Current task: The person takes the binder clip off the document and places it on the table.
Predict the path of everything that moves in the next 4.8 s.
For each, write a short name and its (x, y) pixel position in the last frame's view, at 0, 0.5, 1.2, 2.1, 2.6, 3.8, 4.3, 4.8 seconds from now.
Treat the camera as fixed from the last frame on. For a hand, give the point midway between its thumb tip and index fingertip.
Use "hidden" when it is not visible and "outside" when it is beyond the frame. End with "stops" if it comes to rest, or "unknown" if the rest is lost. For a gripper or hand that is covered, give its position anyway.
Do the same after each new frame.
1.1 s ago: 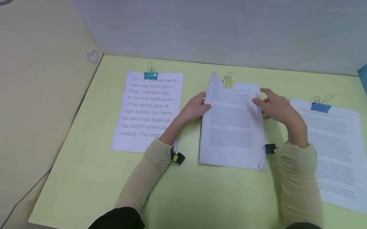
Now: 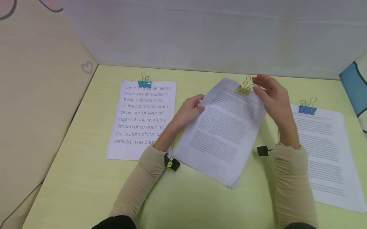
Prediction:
small-print paper stack: (221, 132) (223, 134) (225, 137) (220, 122) (219, 119) (215, 123) stops
yellow binder clip: (244, 90) (248, 95) (251, 97) (269, 88) (269, 92) (258, 108) (258, 110) (256, 112)
left hand: (207, 104) (209, 105) (211, 110) (201, 101) (197, 100) (193, 103) (191, 103) (188, 104)
right hand: (255, 81) (251, 85) (253, 88) (273, 77) (271, 81) (256, 100) (255, 102) (254, 104)

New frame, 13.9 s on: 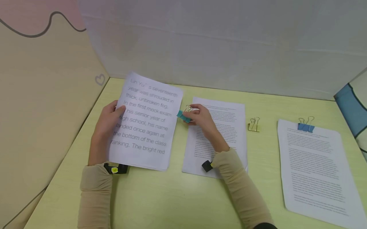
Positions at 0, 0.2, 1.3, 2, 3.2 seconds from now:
teal binder clip: (184, 116) (185, 120) (181, 123) stops
right hand: (185, 109) (186, 114) (182, 118) (180, 118) (183, 117)

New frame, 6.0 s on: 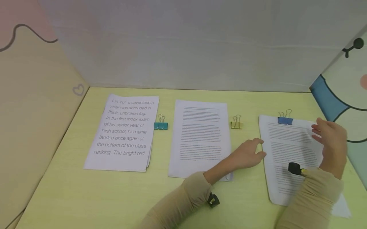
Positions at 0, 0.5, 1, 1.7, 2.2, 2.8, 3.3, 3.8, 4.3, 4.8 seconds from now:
thick small-print paper stack: (296, 158) (296, 158) (294, 160) (291, 148) (269, 134) (240, 128) (221, 132) (216, 143) (218, 146) (221, 154)
blue binder clip: (285, 120) (285, 120) (280, 121) (276, 105) (263, 88) (241, 80) (222, 87) (223, 97) (228, 102) (239, 110)

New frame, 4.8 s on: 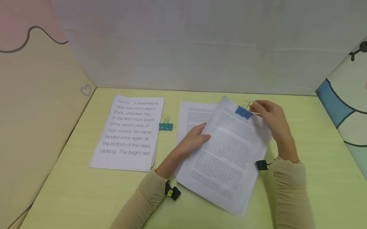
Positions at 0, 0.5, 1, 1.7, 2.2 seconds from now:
blue binder clip: (244, 112) (247, 115) (249, 117) (267, 107) hidden
right hand: (252, 102) (250, 104) (252, 107) (275, 97) unknown

